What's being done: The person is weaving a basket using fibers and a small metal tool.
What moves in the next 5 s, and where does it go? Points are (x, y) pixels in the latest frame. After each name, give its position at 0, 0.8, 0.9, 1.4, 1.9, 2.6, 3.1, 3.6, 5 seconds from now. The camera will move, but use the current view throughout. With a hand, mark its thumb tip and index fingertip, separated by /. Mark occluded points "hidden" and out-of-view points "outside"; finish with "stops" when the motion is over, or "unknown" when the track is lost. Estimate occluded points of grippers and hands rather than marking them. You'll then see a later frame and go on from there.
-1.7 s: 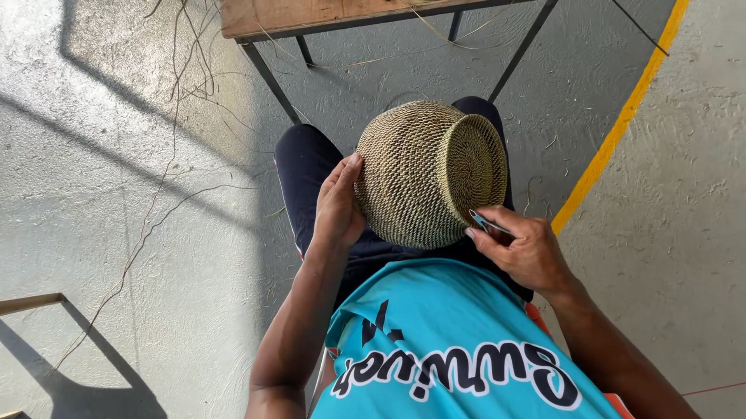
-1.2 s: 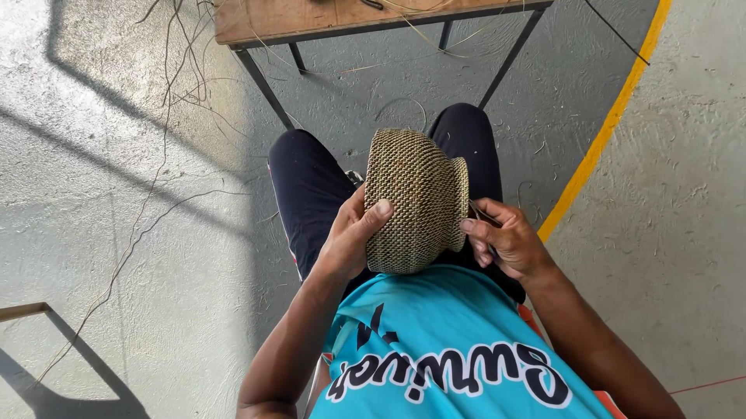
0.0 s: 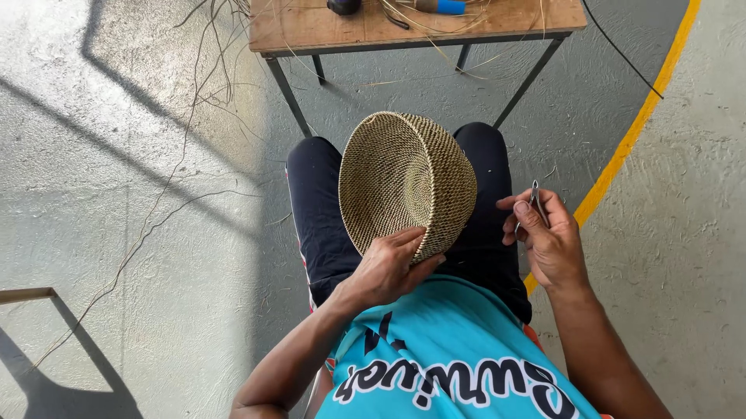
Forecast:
woven basket: (407, 186) (416, 193) (428, 191) (432, 200) (430, 207) (447, 212) (448, 207) (449, 210) (426, 214)
small metal clippers: (534, 206) (500, 192) (510, 198) (505, 232) (502, 236) (505, 231) (502, 230) (504, 231) (442, 232)
left hand: (439, 262)/(435, 246) (423, 257)/(425, 214) (371, 202)/(363, 167) (377, 192)/(373, 156) (403, 191)/(391, 157) (444, 182)/(430, 149) (453, 180)/(439, 147) (455, 180)/(440, 148) (389, 204)/(389, 162)
right hand: (522, 205)/(520, 201) (479, 195)/(491, 183) (489, 200)/(500, 190) (485, 228)/(495, 220) (495, 230)/(489, 237) (497, 218)/(491, 231) (497, 219)/(489, 230) (498, 219)/(490, 232) (434, 235)/(427, 240)

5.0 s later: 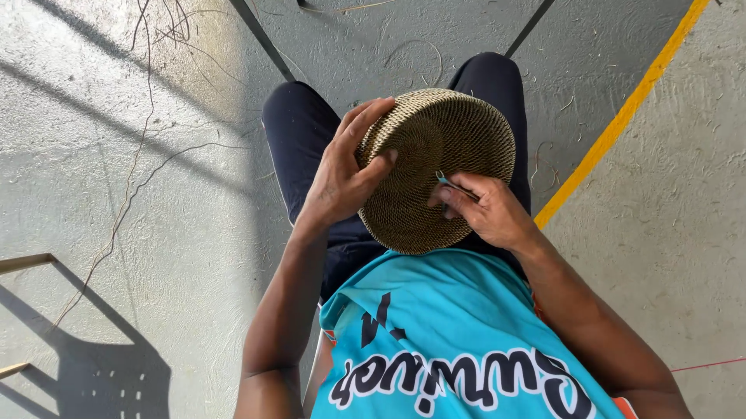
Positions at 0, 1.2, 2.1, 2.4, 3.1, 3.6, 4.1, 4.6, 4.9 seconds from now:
small metal clippers: (452, 186) (418, 171) (420, 174) (415, 174) (424, 175) (427, 187) (411, 186) stops
left hand: (388, 159)/(387, 103) (377, 194)/(384, 133) (374, 197)/(382, 134) (375, 197)/(383, 135) (377, 197)/(386, 136) (377, 194)/(384, 133) (387, 183)/(384, 132) stops
right hand: (442, 191)/(434, 195) (420, 153)/(410, 164) (420, 154)/(407, 164) (420, 156)/(407, 162) (424, 153)/(411, 165) (416, 168)/(411, 185) (406, 178)/(399, 187) (405, 170)/(397, 182) (404, 169)/(398, 182)

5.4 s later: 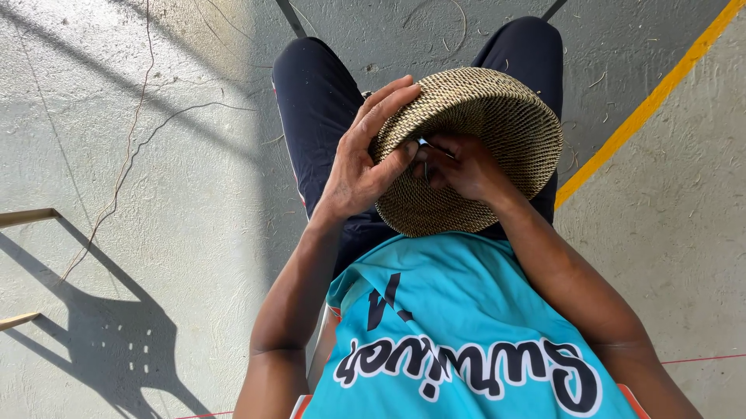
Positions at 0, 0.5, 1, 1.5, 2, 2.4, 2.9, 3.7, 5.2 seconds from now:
woven basket: (467, 150) (468, 150) (463, 150) (466, 152) (469, 151) (465, 151) (436, 123) (440, 134) (434, 145)
small metal clippers: (431, 152) (431, 156) (433, 163) (432, 176) (431, 161) (434, 166) (531, 183) (477, 132) (439, 156)
left hand: (407, 154)/(413, 93) (407, 154)/(415, 93) (405, 154)/(412, 93) (410, 155)/(414, 93) (409, 156)/(415, 93) (406, 156)/(412, 93) (365, 91)/(368, 54) (452, 77)/(457, 21) (401, 134)/(413, 74)
right hand: (424, 150)/(414, 151) (422, 143)/(412, 154) (421, 142)/(415, 158) (420, 157)/(416, 171) (423, 146)/(414, 157) (425, 140)/(418, 161) (533, 165)/(517, 173) (465, 137)/(471, 125) (446, 138)/(434, 145)

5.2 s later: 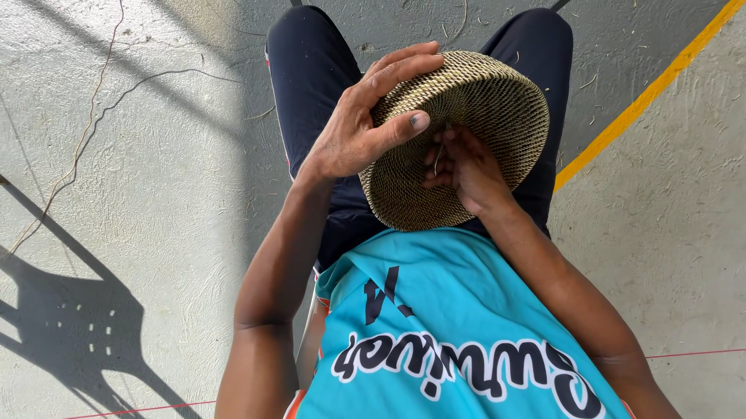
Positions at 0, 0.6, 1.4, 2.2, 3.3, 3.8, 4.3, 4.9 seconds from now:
woven basket: (453, 140) (456, 137) (460, 137) (459, 138) (447, 133) (502, 68) (539, 115) (534, 100)
small metal clippers: (441, 151) (438, 185) (413, 180) (433, 177) (437, 185) (434, 201) (436, 201) (431, 209)
left hand: (422, 126)/(436, 64) (428, 132)/(437, 70) (427, 136)/(437, 75) (418, 138)/(430, 76) (366, 183)/(348, 125) (383, 128)/(359, 79) (411, 141)/(390, 90) (401, 134)/(384, 87)
right hand: (450, 134)/(436, 140) (424, 166)/(429, 177) (403, 168)/(400, 176) (426, 152)/(418, 167) (425, 192)/(419, 174) (430, 197)/(423, 198) (438, 178)/(426, 193) (431, 183)/(419, 193)

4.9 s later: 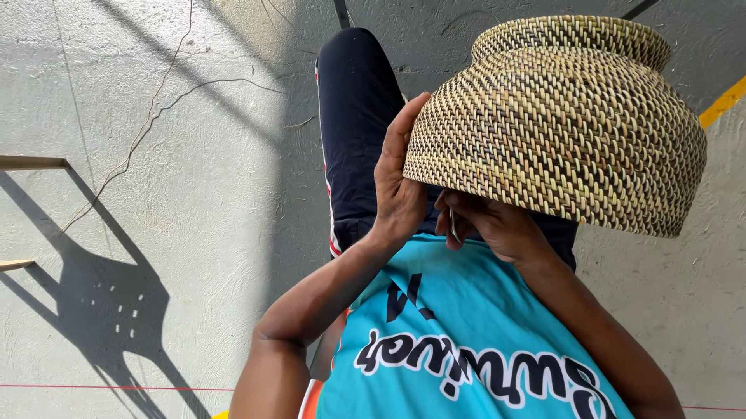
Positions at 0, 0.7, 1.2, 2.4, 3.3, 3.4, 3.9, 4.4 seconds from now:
woven basket: (558, 126) (559, 117) (538, 97) (506, 137) (495, 148) (495, 146) (492, 146) (489, 153)
small metal clippers: (452, 222) (452, 222) (463, 229) (443, 178) (634, 144) (609, 133) (574, 174) (559, 213)
left hand: (432, 148)/(419, 105) (426, 143)/(420, 103) (416, 133)/(407, 92) (431, 138)/(431, 82) (419, 130)/(424, 78) (419, 129)/(427, 77) (412, 154)/(444, 89) (506, 179)/(513, 166)
right hand: (454, 197)/(442, 206) (450, 197)/(436, 211) (455, 218)/(452, 239) (436, 183)/(427, 161) (599, 138)/(614, 125) (567, 138)/(593, 113) (556, 166)/(575, 135) (552, 204)/(568, 173)

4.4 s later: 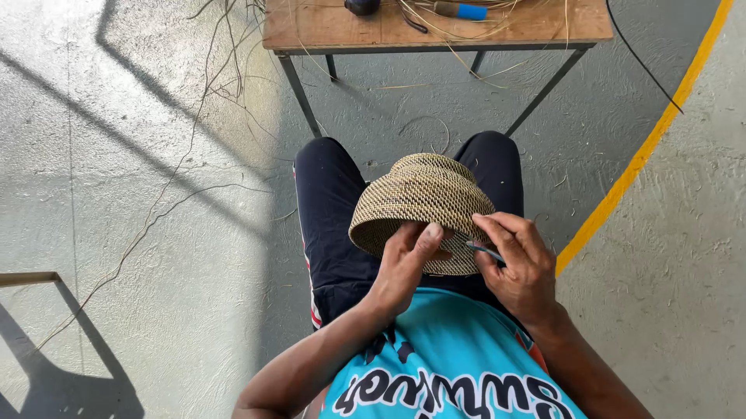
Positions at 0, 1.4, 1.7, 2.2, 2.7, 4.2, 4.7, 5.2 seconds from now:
woven basket: (424, 212) (407, 186) (411, 197) (406, 198) (409, 200) (415, 202) (416, 203) (424, 208)
small metal clippers: (485, 250) (462, 231) (441, 244) (437, 248) (445, 250) (450, 245) (481, 230) (467, 172)
left hand: (437, 227)/(446, 221) (375, 194)/(395, 197) (391, 227)/(400, 215) (397, 235)/(400, 223) (404, 239)/(405, 228) (410, 244)/(412, 233) (412, 241)/(415, 228) (425, 256)/(430, 242)
right hand: (482, 246)/(479, 218) (459, 233)/(447, 222) (445, 242)/(435, 250) (436, 245)/(429, 257) (446, 236)/(440, 259) (454, 235)/(445, 256) (482, 225)/(473, 235) (471, 170)/(456, 181)

